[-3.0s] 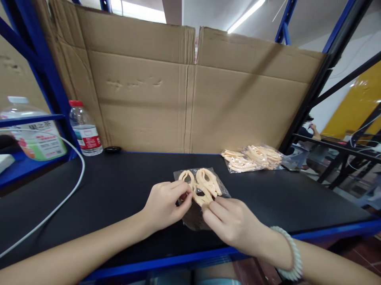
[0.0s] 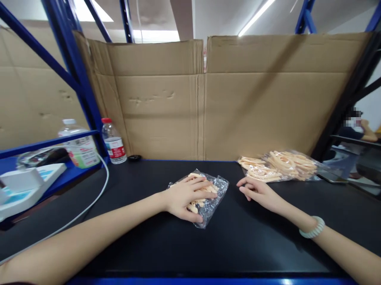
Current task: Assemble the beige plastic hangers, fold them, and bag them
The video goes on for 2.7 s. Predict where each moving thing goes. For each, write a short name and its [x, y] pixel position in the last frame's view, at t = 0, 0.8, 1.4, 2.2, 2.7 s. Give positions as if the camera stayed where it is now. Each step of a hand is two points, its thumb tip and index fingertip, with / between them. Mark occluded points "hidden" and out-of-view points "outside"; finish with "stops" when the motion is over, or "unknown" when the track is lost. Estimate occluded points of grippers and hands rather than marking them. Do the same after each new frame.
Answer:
clear bag of folded beige hangers: [201, 196] [148, 168] [148, 171] [147, 167] [147, 165]
left hand: [201, 224]/[217, 197] [167, 166]/[160, 163] [156, 171]/[160, 163] [154, 165]/[149, 161] [155, 163]/[150, 159]
right hand: [239, 187]/[238, 188] [238, 194]/[236, 194] [238, 195]/[236, 195] [237, 197]/[236, 199] [238, 198]/[237, 199]

